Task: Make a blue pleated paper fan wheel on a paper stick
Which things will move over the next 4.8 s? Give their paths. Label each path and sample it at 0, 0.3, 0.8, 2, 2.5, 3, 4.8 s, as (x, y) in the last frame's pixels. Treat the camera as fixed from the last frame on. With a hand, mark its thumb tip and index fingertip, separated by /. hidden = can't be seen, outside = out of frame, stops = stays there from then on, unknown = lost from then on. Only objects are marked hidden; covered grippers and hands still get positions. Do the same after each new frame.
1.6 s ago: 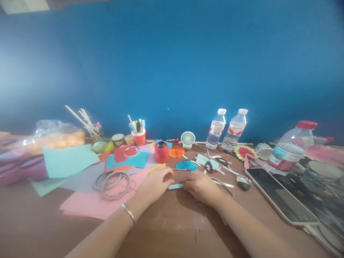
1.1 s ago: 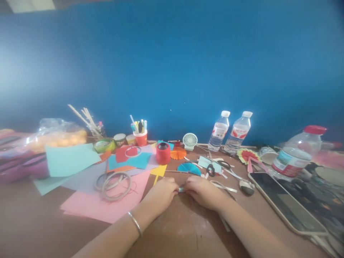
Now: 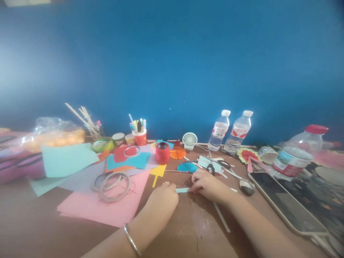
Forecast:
light blue folded paper strip: (182, 191) (182, 191) (183, 190) (182, 190) (181, 190) (184, 189) (194, 170)
left hand: (168, 201)/(171, 203) (162, 204)/(167, 206) (168, 200)/(169, 204) (175, 189)/(176, 192) (173, 189)/(173, 190) (170, 193)/(184, 194) (149, 170)/(154, 171)
right hand: (192, 190)/(189, 194) (198, 192)/(195, 195) (197, 181)/(194, 182) (190, 187)/(189, 190) (190, 185)/(191, 186) (193, 187)/(187, 191) (198, 173)/(194, 173)

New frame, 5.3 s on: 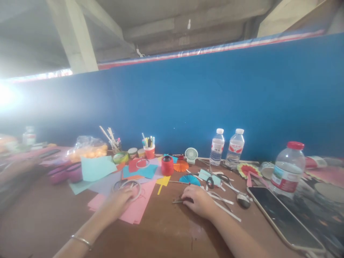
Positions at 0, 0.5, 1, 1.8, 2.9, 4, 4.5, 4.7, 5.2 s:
thin white double-sided tape roll: (149, 189) (171, 191) (178, 183) (182, 171) (191, 168) (190, 171) (182, 178) (183, 185) (181, 175)
right hand: (185, 200)/(183, 201) (180, 185)/(176, 184) (187, 179)/(182, 182) (191, 177)/(189, 179) (200, 172)/(197, 174) (200, 164)/(194, 167) (192, 169)/(192, 171) (192, 167)/(194, 170) (190, 173)/(189, 171)

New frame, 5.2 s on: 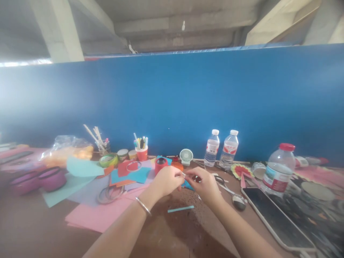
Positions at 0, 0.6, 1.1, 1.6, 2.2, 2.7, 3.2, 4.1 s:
light blue folded paper strip: (181, 209) (181, 209) (181, 209) (181, 209) (188, 206) (180, 194) (179, 192) (184, 193)
thin white double-sided tape roll: (177, 179) (157, 161) (148, 194) (145, 196) (141, 198) stops
short white tape strip with backing: hidden (201, 165) (187, 173) (186, 175) (193, 176) (193, 177) (187, 181) (187, 189)
left hand: (181, 179)/(180, 188) (161, 157)/(162, 167) (148, 201)/(153, 199) unknown
right hand: (187, 177)/(186, 175) (200, 168)/(201, 167) (190, 177)/(191, 166) (191, 179)/(190, 173) (192, 177)/(195, 176) (195, 176)/(197, 176) (189, 183)/(192, 181) (186, 182)/(189, 184)

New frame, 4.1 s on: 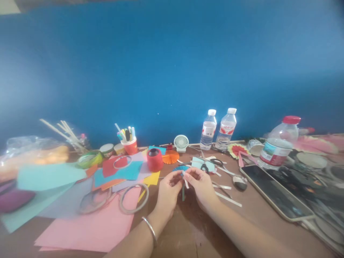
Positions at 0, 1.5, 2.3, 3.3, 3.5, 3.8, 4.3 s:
short white tape strip with backing: (186, 181) (186, 183) (184, 184) (180, 181) (180, 181) (180, 181) (178, 178)
left hand: (184, 180)/(184, 173) (184, 180)/(186, 172) (181, 176)/(183, 177) (179, 174)/(181, 177) (179, 174)/(180, 179) (179, 174)/(180, 180) (176, 171)/(178, 175)
right hand: (184, 174)/(188, 175) (185, 173)/(190, 172) (183, 177)/(188, 177) (181, 182)/(185, 181) (182, 182)/(186, 181) (182, 183)/(185, 182) (181, 183)/(180, 187)

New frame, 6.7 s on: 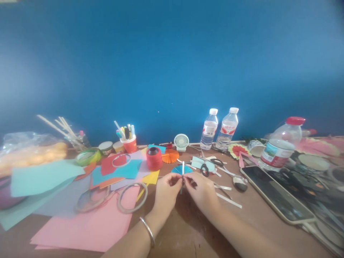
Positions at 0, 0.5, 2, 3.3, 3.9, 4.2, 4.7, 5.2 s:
light blue folded paper strip: (182, 178) (182, 174) (177, 175) (183, 176) (185, 176) (184, 179) (183, 178) (194, 162)
short white tape strip with backing: (183, 168) (182, 170) (207, 162) hidden hidden hidden hidden hidden
left hand: (183, 180)/(184, 179) (183, 181)/(185, 182) (177, 177)/(176, 174) (181, 180)/(183, 178) (183, 181)/(184, 178) (181, 184)/(188, 182) (184, 180)/(184, 178) (175, 174)/(180, 168)
right hand: (187, 179)/(183, 178) (187, 180)/(184, 181) (207, 162)/(207, 166) (188, 172)/(187, 176) (188, 171)/(188, 175) (191, 173)/(193, 176) (187, 173)/(184, 172) (194, 162)/(194, 163)

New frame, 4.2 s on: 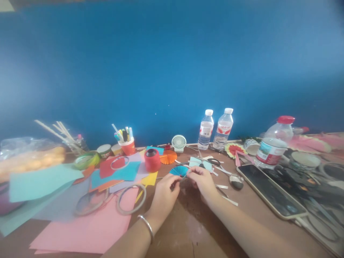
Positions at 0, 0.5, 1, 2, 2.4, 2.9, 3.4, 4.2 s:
light blue folded paper strip: (182, 179) (180, 178) (191, 163) (187, 173) (192, 179) (192, 179) (193, 168) (188, 169)
blue pleated paper fan: (180, 171) (180, 171) (182, 173) (183, 161) (181, 164) (179, 168) (186, 165) (188, 165)
left hand: (178, 184)/(185, 182) (181, 181)/(181, 178) (173, 174)/(177, 169) (170, 161)/(175, 160) (168, 158)/(173, 158) (174, 161)/(180, 161) (177, 159)/(181, 162) (181, 159)/(186, 156)
right hand: (189, 174)/(190, 176) (184, 173)/(181, 172) (191, 162)/(191, 163) (183, 168)/(184, 171) (190, 174)/(186, 174) (190, 168)/(182, 169) (189, 161)/(191, 166) (185, 162)/(187, 168)

